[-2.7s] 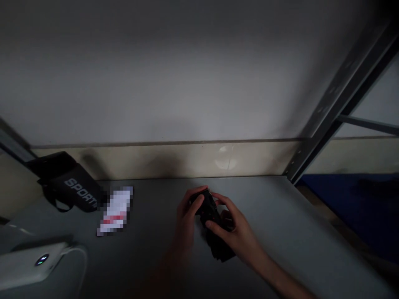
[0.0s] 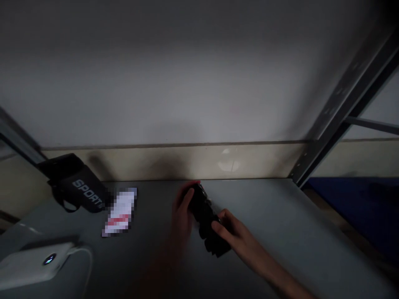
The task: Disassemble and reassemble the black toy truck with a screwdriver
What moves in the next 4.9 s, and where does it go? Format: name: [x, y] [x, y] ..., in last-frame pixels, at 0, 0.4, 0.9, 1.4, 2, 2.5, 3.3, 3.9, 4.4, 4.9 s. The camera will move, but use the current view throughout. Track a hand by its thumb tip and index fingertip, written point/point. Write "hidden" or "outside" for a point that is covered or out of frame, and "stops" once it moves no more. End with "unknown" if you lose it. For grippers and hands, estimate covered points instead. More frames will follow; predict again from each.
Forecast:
black toy truck: [208, 220] [217, 242] [229, 223] [228, 222] [228, 221] [228, 221] [230, 224] [230, 214] [231, 222] [233, 233]
left hand: [196, 191]/[197, 187] [219, 209]/[214, 205] [234, 228]/[221, 193] [232, 223]/[217, 194] [231, 221]/[219, 193] [231, 222]/[219, 192] [236, 224]/[217, 189] [232, 217]/[223, 197] [232, 220]/[220, 195] [227, 212]/[220, 195]
right hand: [212, 221]/[217, 225] [223, 209]/[214, 202] [244, 194]/[233, 195] [240, 195]/[230, 196] [240, 195]/[232, 196] [240, 195]/[232, 196] [242, 192]/[231, 193] [245, 187]/[234, 186] [239, 190]/[231, 191] [240, 192]/[234, 201]

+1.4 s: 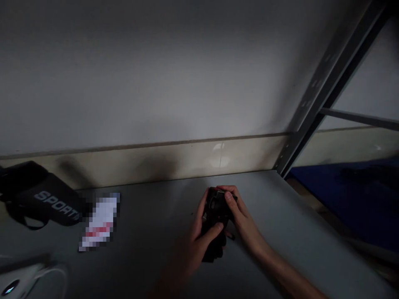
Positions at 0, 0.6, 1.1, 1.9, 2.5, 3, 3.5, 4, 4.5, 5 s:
black toy truck: [215, 221] [215, 220] [216, 220] [217, 224] [217, 213] [218, 221] [220, 233] [210, 247] [201, 227] [188, 220]
left hand: [220, 221]/[205, 193] [219, 220]/[207, 192] [219, 221]/[207, 191] [223, 223]/[204, 188] [219, 216]/[211, 195] [220, 218]/[207, 194] [213, 212]/[208, 194] [212, 208]/[216, 200] [188, 192]/[192, 190] [179, 189]/[177, 189]
right hand: [225, 193]/[217, 194] [225, 193]/[219, 194] [225, 193]/[219, 194] [227, 189]/[217, 191] [230, 184]/[221, 183] [225, 187]/[218, 189] [225, 190]/[220, 200] [213, 206]/[208, 209] [205, 216]/[207, 196] [189, 233]/[187, 231]

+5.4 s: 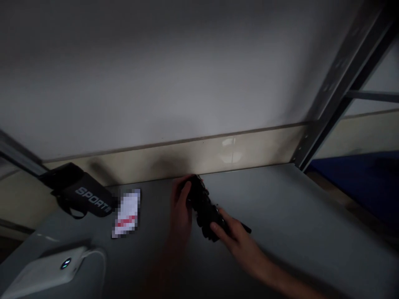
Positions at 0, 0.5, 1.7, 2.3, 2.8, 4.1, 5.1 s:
black toy truck: [204, 208] [207, 203] hidden [192, 192] [194, 191] hidden [192, 188]
black-handled screwdriver: [242, 225] hidden [223, 220] [222, 219] [224, 214] [223, 215] [218, 220]
left hand: [190, 182]/[190, 180] [213, 194]/[189, 173] unknown
right hand: [211, 224]/[210, 210] [214, 217]/[206, 216] [222, 216]/[224, 221] [223, 216]/[225, 220] [223, 214]/[221, 216] [224, 206]/[222, 206] [218, 211]/[216, 212]

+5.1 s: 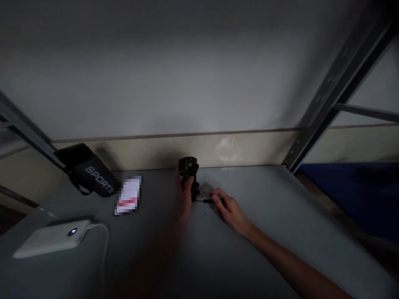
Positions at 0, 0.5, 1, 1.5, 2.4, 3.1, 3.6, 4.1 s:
black-handled screwdriver: [212, 202] [212, 202] [212, 203] [212, 203] [210, 206] [209, 212] [211, 207] [213, 201]
right hand: [212, 198]/[210, 200] [212, 197]/[209, 197] [210, 202]/[210, 197] [212, 197]/[210, 200] [210, 204]/[212, 212] [208, 206]/[207, 219] [209, 208]/[208, 212] [213, 203]/[212, 207]

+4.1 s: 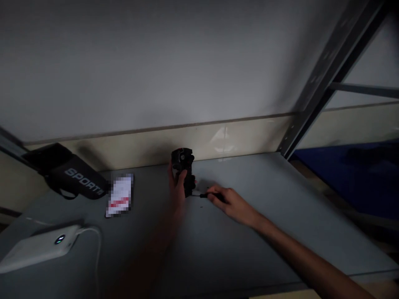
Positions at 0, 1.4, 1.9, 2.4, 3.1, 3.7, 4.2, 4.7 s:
black-handled screwdriver: [208, 195] [211, 186] [209, 190] [209, 191] [209, 192] stops
left hand: [186, 170]/[174, 161] [180, 170]/[185, 171] [181, 170]/[186, 171] [180, 170]/[187, 172] [183, 170]/[182, 167] stops
right hand: [208, 197]/[207, 201] [214, 181]/[212, 185] [210, 185]/[208, 189] [208, 188]/[209, 193] [208, 192]/[208, 197] [210, 185]/[216, 199] [210, 187]/[212, 197] [210, 193]/[208, 190]

